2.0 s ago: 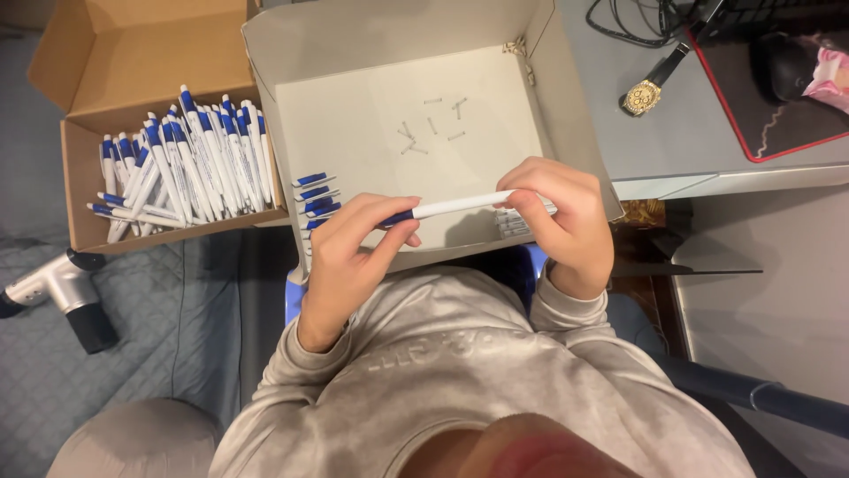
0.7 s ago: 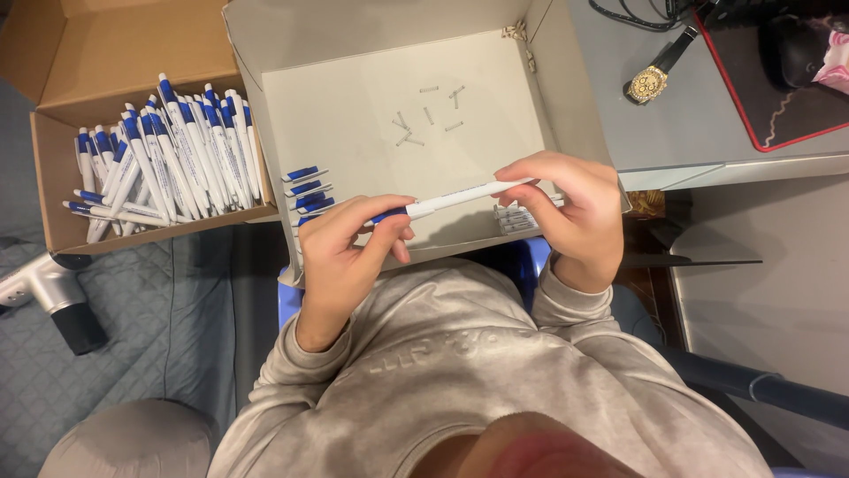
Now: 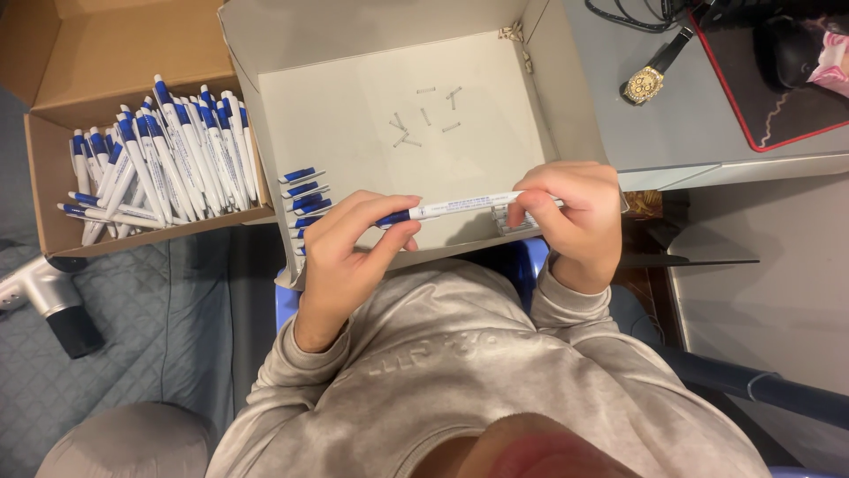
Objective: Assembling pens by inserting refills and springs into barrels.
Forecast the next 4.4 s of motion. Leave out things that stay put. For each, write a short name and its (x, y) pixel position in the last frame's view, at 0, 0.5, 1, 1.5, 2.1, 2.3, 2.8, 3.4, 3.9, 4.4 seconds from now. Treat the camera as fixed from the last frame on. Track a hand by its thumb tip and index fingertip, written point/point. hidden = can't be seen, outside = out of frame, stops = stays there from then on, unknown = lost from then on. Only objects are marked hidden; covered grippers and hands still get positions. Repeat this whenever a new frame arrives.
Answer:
left hand: (417, 218)/(420, 201) (410, 212)/(409, 191) (399, 205)/(400, 185) (399, 208)/(396, 191) (401, 210)/(399, 196) (402, 211)/(404, 200) (405, 211)/(408, 209) (405, 210)/(412, 212) (406, 218)/(400, 190) (404, 216)/(403, 200)
right hand: (520, 190)/(517, 221) (515, 193)/(511, 205) (509, 184)/(509, 177) (509, 181)/(503, 176) (511, 188)/(501, 187) (515, 193)/(504, 200) (520, 196)/(523, 226) (521, 194)/(531, 230) (515, 191)/(509, 183) (516, 187)/(508, 179)

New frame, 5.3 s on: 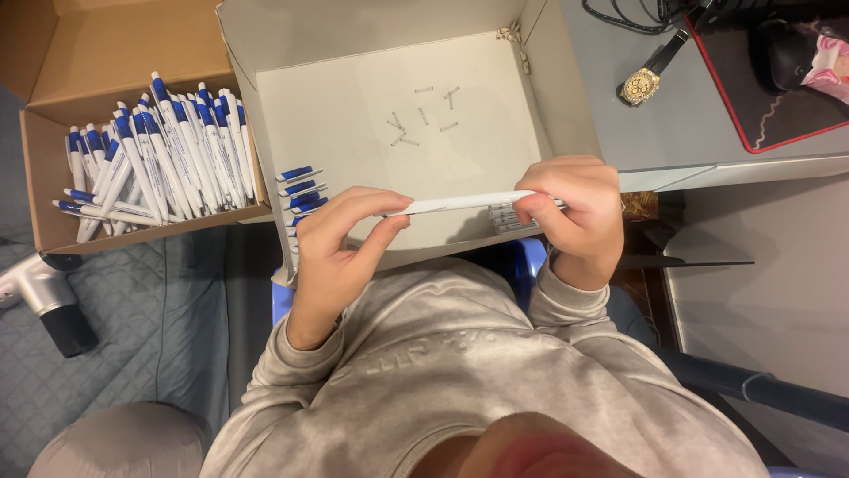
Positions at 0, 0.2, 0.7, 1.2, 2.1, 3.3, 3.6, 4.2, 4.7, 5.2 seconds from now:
white pen with blue top: (462, 202) (463, 203) (465, 201) (463, 205) (463, 202) (471, 211) (474, 221) (470, 224) (416, 209) (158, 161)
left hand: (404, 215)/(407, 204) (405, 215)/(407, 204) (404, 213)/(398, 182) (402, 220)/(408, 199) (403, 216)/(408, 193) (406, 249)/(428, 218) (415, 263)/(437, 223) (403, 262)/(433, 223) (366, 235)/(360, 209) (128, 218)/(104, 213)
right hand: (524, 194)/(528, 223) (526, 194)/(536, 226) (521, 202)/(514, 202) (515, 193)/(507, 183) (512, 193)/(505, 186) (510, 192)/(505, 188) (517, 199)/(511, 195) (518, 210)/(508, 200) (503, 199)/(496, 180) (534, 168)/(523, 167)

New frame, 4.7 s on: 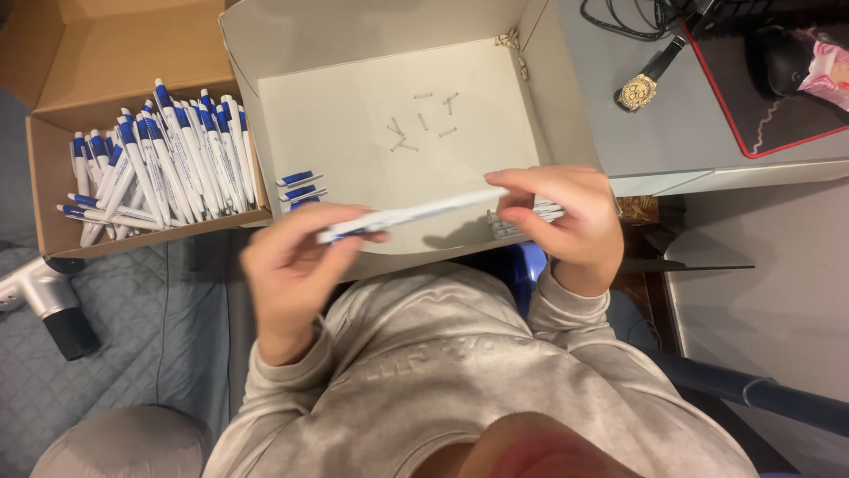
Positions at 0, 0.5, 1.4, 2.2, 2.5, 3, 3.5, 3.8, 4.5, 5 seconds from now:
white pen with blue top: (414, 214) (162, 167) (174, 136) (181, 131) (184, 128) (200, 157) stops
left hand: (365, 240)/(359, 214) (131, 223)/(108, 218) (182, 145)/(146, 122) (206, 147)/(198, 137) (212, 149)/(200, 134) (214, 147)/(210, 126) (293, 154)/(320, 159) (348, 164)/(359, 180) (372, 220)/(382, 222) (369, 258)/(365, 249)
right hand: (501, 204)/(493, 185) (531, 174)/(521, 173) (570, 154)/(564, 161) (563, 157)/(555, 168) (567, 159)/(561, 173) (566, 156)/(561, 170) (561, 154)/(560, 169) (564, 154)/(559, 172) (510, 182)/(514, 185) (508, 183)/(509, 184)

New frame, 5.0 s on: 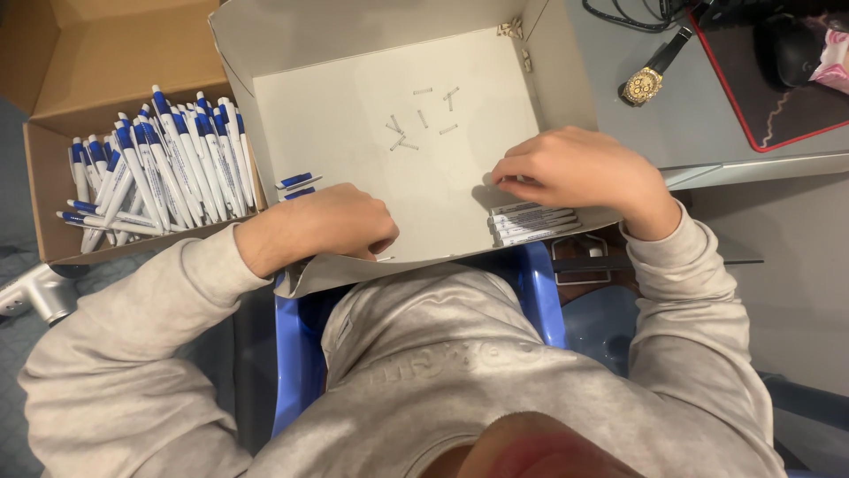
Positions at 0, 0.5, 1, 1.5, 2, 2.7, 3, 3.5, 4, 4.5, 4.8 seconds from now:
thin white ink refill: hidden hidden hidden (385, 252) (433, 191) (485, 176) (480, 169) (492, 173) stops
left hand: (368, 261)/(364, 251) (357, 255)/(351, 258) (353, 254)/(350, 261) (370, 247)/(362, 251) (430, 207)/(426, 202) (464, 167)/(467, 170) (448, 164)/(455, 157) (391, 155)/(393, 153) (392, 151)/(391, 152) (398, 149)/(398, 148) (398, 151)/(399, 149)

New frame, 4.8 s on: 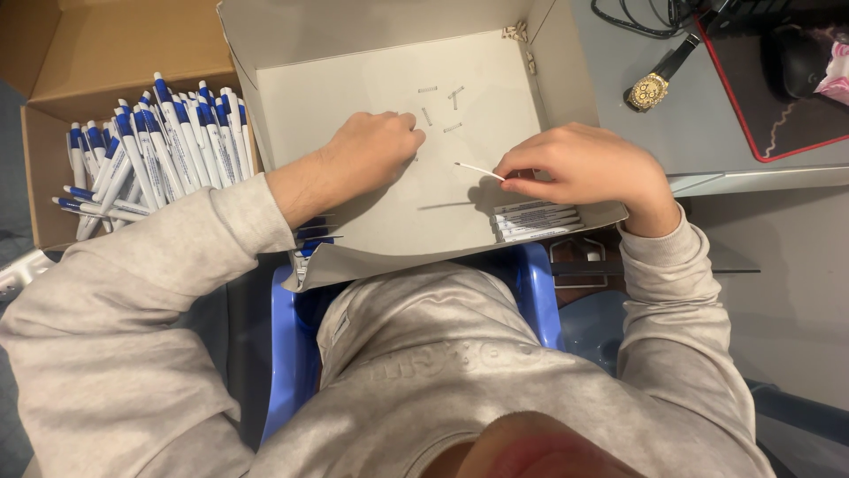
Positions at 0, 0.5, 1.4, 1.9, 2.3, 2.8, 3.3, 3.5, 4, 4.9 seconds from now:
thin white ink refill: (496, 175) (495, 175) (495, 175) (495, 174) (497, 173) (503, 169) (488, 208) (485, 218) (484, 221) (474, 228)
small metal spring: hidden hidden hidden hidden hidden (391, 130) (430, 199) (433, 214) hidden hidden
left hand: (403, 148)/(404, 146) (401, 145)/(400, 145) (382, 99)/(387, 98) (393, 89)/(392, 73) (389, 96)/(379, 101) (379, 127)/(368, 135) (416, 189)/(418, 188) (389, 194)/(407, 210) (380, 197)/(409, 214) (418, 215)/(432, 229)
right hand: (509, 184)/(501, 187) (509, 184)/(500, 186) (510, 182)/(508, 187) (510, 182)/(507, 186) (510, 181)/(511, 184) (513, 179)/(517, 179) (501, 217)/(515, 213) (500, 226)/(518, 221) (501, 225)/(520, 222) (496, 231)/(517, 226)

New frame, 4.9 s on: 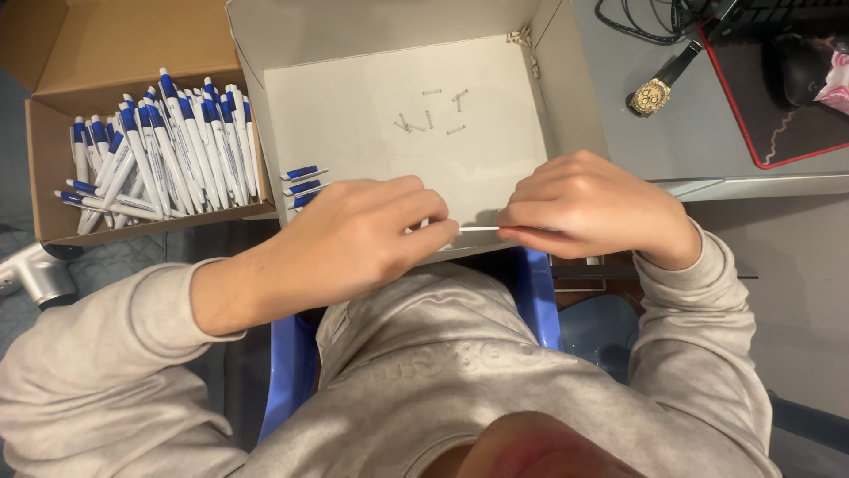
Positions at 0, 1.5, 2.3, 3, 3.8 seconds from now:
thin white ink refill: (478, 228) (421, 237) (419, 241) (421, 237) (417, 232)
white pen barrel: hidden (520, 213) (512, 208) (510, 193) (513, 216)
left hand: (422, 214)/(436, 228) (423, 234)/(415, 233) (420, 238)/(407, 238) (419, 235)/(409, 234) (428, 223)/(405, 231)
right hand: (499, 232)/(519, 227) (515, 213)/(530, 198) (525, 213)/(535, 204) (523, 193)/(528, 193) (508, 210)/(468, 196)

